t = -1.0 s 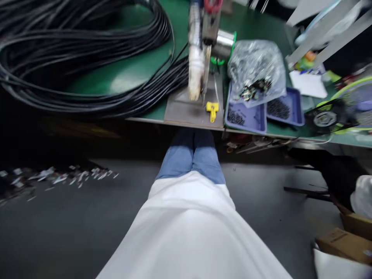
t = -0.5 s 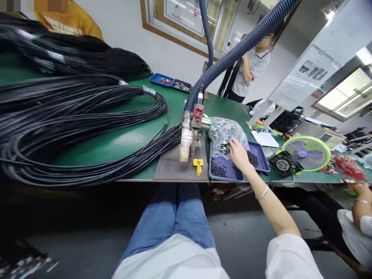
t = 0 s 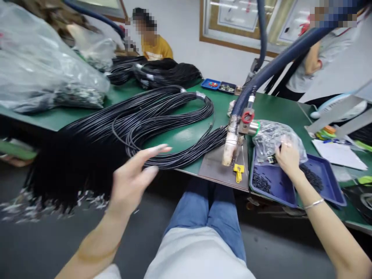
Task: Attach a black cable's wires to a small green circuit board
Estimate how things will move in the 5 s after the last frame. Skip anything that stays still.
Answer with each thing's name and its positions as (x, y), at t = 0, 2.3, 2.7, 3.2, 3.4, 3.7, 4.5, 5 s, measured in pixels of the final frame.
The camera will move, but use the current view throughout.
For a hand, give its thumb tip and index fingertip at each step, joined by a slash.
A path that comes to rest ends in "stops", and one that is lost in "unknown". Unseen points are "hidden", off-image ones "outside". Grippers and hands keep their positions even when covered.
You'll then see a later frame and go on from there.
black cable with stripped wire ends: hidden hidden (145, 201) (146, 191) (147, 190) (150, 191) (141, 199) (141, 199)
thin silver solder wire: hidden hidden (250, 184) (262, 189) (270, 199) (263, 188) (250, 167) (259, 165)
right hand: (276, 146)/(283, 136) (265, 200)/(264, 202) (256, 202)/(256, 197) (284, 205)/(278, 198) (301, 222)/(286, 225) (271, 214)/(266, 219) (236, 183)/(243, 189) (244, 179)/(248, 179)

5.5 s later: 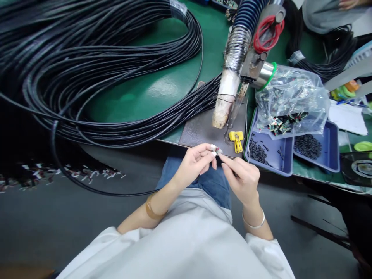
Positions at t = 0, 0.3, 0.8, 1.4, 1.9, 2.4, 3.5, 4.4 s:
black cable with stripped wire ends: (78, 184) (82, 181) (82, 184) (88, 181) (88, 186) (86, 185) (89, 179) (91, 176)
small green circuit board: hidden hidden hidden (235, 161) (225, 154) (227, 157) (228, 141) (228, 138)
thin silver solder wire: (268, 138) (272, 141) (250, 114) (249, 132) (246, 156) (246, 153) (231, 149) (229, 146)
left hand: (218, 151)/(217, 152) (222, 161)/(213, 163) (221, 160)/(212, 158) (239, 169)/(234, 162) (227, 155)/(218, 156) (228, 159)/(220, 159) (224, 141)/(224, 147) (225, 138)/(224, 143)
right hand: (223, 167)/(219, 155) (258, 173)/(260, 160) (260, 129)/(263, 129) (237, 166)/(240, 167) (228, 171)/(226, 168) (230, 169)/(232, 169) (230, 157)/(233, 156) (231, 153)/(234, 152)

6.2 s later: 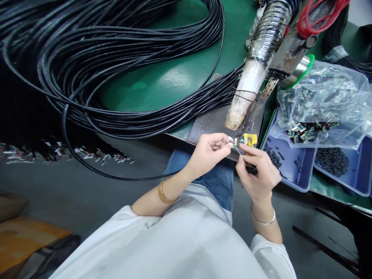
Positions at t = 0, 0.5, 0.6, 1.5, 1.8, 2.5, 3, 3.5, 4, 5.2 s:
small green circuit board: (239, 142) (238, 142) (237, 142) (239, 144) (242, 157) (235, 164) (234, 165) (234, 179) (233, 164) (238, 151)
left hand: (235, 145)/(231, 148) (235, 143)/(230, 147) (234, 144)/(229, 147) (233, 145)/(226, 149) (238, 158)/(234, 162) (235, 165)/(229, 165) (235, 168)/(230, 172) (235, 186)/(233, 179) (236, 170)/(227, 166) (234, 151)/(232, 159)
right hand: (239, 159)/(244, 161) (239, 158)/(243, 161) (239, 159)/(243, 162) (239, 161)/(243, 164) (247, 159)/(254, 157) (240, 170)/(238, 164) (239, 168)/(238, 167) (233, 177)/(236, 179) (237, 168)/(238, 167) (239, 161)/(242, 161)

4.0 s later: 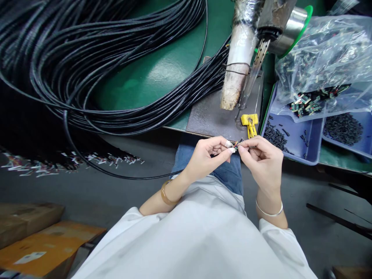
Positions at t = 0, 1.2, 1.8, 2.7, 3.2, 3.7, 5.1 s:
black cable with stripped wire ends: (96, 167) (98, 165) (100, 159) (101, 161) (96, 172) stops
small green circuit board: (236, 146) (239, 132) (242, 123) (237, 132) (237, 141) (235, 141) (236, 152)
left hand: (239, 150)/(230, 150) (235, 132)/(234, 141) (237, 123)/(236, 130) (235, 130)/(228, 132) (237, 143)/(232, 145) (235, 142)/(232, 145) (240, 155)/(229, 150)
right hand: (240, 149)/(241, 148) (241, 142)/(245, 142) (245, 137)/(248, 137) (244, 140)/(247, 137) (243, 151)/(238, 137) (241, 152)/(237, 138) (241, 150)/(244, 151)

